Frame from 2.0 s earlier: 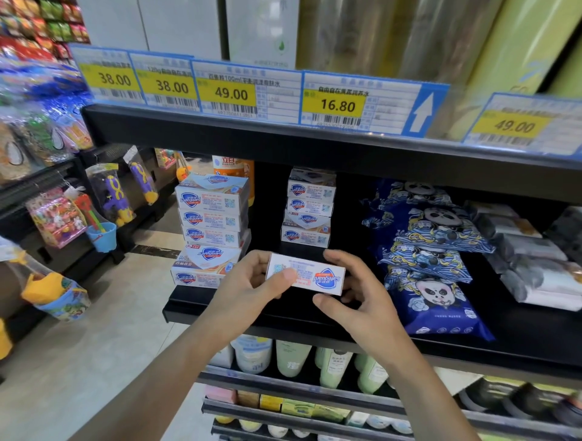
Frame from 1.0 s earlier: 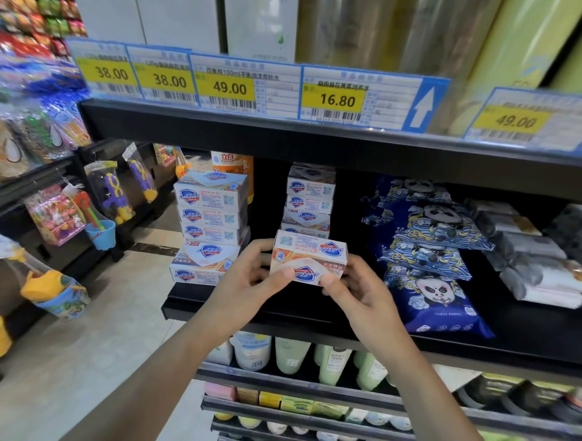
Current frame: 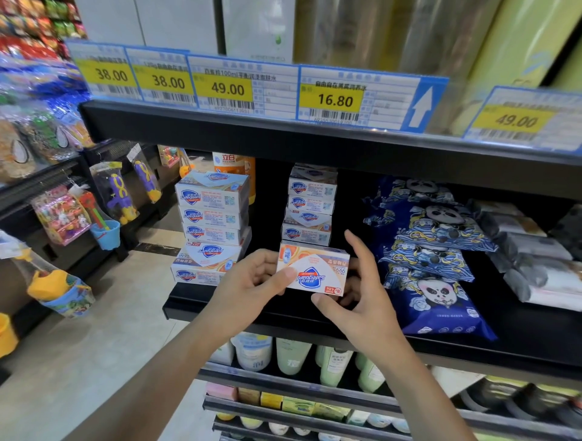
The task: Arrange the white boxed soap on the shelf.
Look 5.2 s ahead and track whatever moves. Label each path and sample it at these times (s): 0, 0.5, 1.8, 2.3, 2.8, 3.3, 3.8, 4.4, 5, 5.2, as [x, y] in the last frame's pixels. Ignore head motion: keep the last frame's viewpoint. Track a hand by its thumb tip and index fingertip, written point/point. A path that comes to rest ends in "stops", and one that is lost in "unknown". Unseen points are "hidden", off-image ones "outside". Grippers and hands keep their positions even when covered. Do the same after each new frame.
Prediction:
white Safeguard soap box: [313, 269] [312, 265] [206, 250] stops
white Safeguard soap box: [306, 228] [306, 228] [306, 228] [306, 228] [304, 231] [310, 241] [301, 256] [304, 263] stops
left hand: [293, 270]/[293, 263] [288, 261]/[292, 263] [196, 305]/[207, 294] [299, 290]/[309, 278] [293, 287]/[302, 279] [290, 283]/[282, 229] [287, 277]/[274, 220] [288, 284]/[281, 238] stops
right hand: [315, 298]/[348, 234] [316, 290]/[340, 247] [255, 246]/[273, 225] [315, 247]/[333, 219] [309, 246]/[319, 228] [322, 266]/[332, 227] [315, 283]/[325, 234] [318, 291]/[331, 246] [322, 290]/[334, 246] [322, 292]/[334, 246]

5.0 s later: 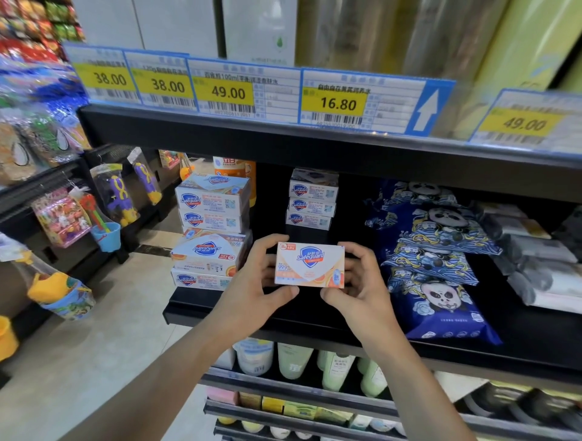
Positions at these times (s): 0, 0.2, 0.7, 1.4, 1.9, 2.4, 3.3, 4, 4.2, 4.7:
left hand: [292, 290]/[285, 239] [290, 290]/[283, 243] [292, 293]/[288, 244] [298, 281]/[288, 241] [297, 269]/[289, 245] [292, 262]/[286, 235] [288, 275]/[291, 248] [291, 270]/[293, 255] [287, 266]/[290, 261] [286, 263]/[292, 260]
right hand: [324, 294]/[337, 249] [325, 296]/[336, 250] [324, 296]/[335, 251] [330, 288]/[337, 242] [326, 290]/[333, 239] [323, 283]/[328, 254] [324, 279]/[328, 248] [322, 293]/[339, 236] [320, 291]/[354, 227] [321, 291]/[334, 242]

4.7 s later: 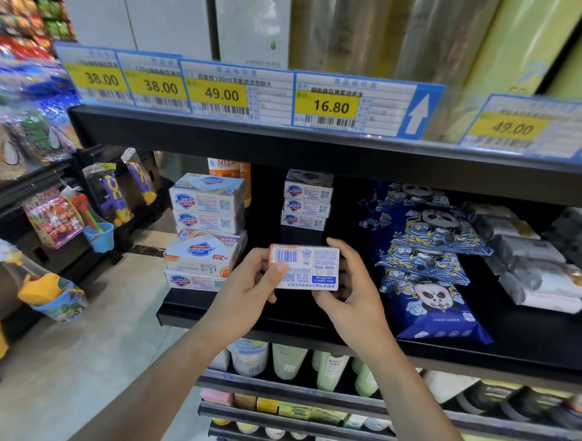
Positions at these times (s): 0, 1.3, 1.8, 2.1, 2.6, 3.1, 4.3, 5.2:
left hand: [280, 264]/[286, 261] [298, 279]/[285, 248] [295, 267]/[280, 252] [296, 265]/[281, 253] [287, 267]/[281, 251] [277, 250]/[284, 250] [292, 276]/[289, 259] [284, 267]/[286, 264]
right hand: [315, 291]/[328, 242] [322, 284]/[327, 251] [321, 272]/[327, 242] [349, 263]/[340, 233] [324, 286]/[330, 242] [315, 277]/[325, 250] [325, 270]/[318, 260] [294, 305]/[329, 235]

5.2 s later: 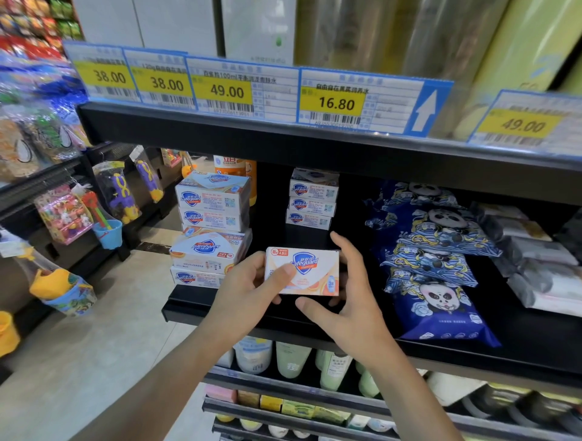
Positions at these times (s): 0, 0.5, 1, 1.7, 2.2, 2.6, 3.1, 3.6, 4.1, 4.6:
white Safeguard soap box: [303, 271] [304, 269] [307, 265] [230, 226] [205, 236] stops
white Safeguard soap box: [314, 187] [314, 187] [314, 187] [314, 187] [314, 187] [314, 187] [309, 189] [314, 186] [311, 257] [305, 267]
left hand: [288, 265]/[291, 262] [282, 256]/[291, 266] [272, 246]/[293, 273] [228, 301]/[229, 285] [218, 314]/[228, 302] [296, 335]/[301, 285] [310, 338]/[310, 273] [310, 339]/[311, 275] [306, 297]/[271, 221] [290, 290]/[282, 240]
right hand: [298, 303]/[334, 234] [303, 297]/[325, 251] [307, 285]/[323, 256] [226, 239]/[266, 204] [202, 238]/[252, 207] [306, 214]/[323, 184] [309, 202]/[318, 180] [313, 206]/[329, 179] [306, 285]/[328, 242] [312, 293]/[329, 240]

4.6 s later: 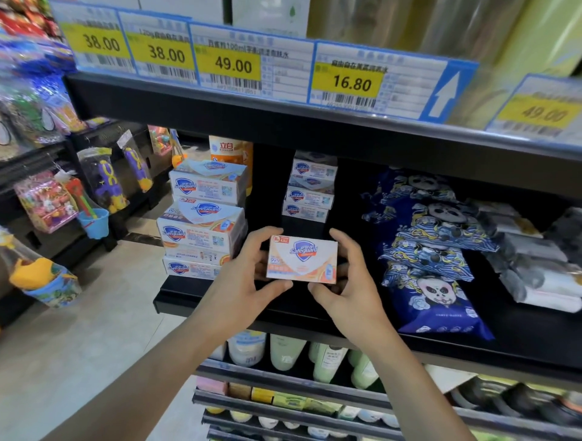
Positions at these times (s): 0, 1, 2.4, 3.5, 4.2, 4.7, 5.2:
left hand: [287, 283]/[280, 231] [290, 286]/[282, 234] [292, 269]/[281, 231] [283, 274]/[284, 239] [284, 273]/[285, 243] [287, 272]/[287, 246] [291, 271]/[288, 253]
right hand: [309, 285]/[328, 232] [311, 289]/[328, 246] [313, 278]/[321, 241] [307, 279]/[317, 246] [311, 275]/[321, 239] [314, 272]/[324, 241] [315, 272]/[325, 239]

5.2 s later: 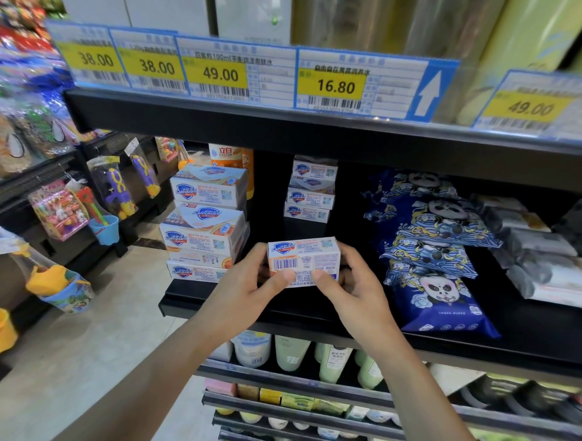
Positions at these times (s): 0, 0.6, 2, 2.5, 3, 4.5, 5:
left hand: [291, 272]/[288, 254] [285, 264]/[287, 251] [292, 283]/[284, 237] [290, 279]/[280, 236] [290, 276]/[282, 235] [285, 268]/[284, 240] [283, 267]/[285, 249]
right hand: [315, 272]/[324, 240] [309, 282]/[328, 230] [316, 279]/[334, 231] [324, 286]/[336, 226] [328, 275]/[332, 228] [321, 266]/[326, 234] [321, 266]/[321, 241]

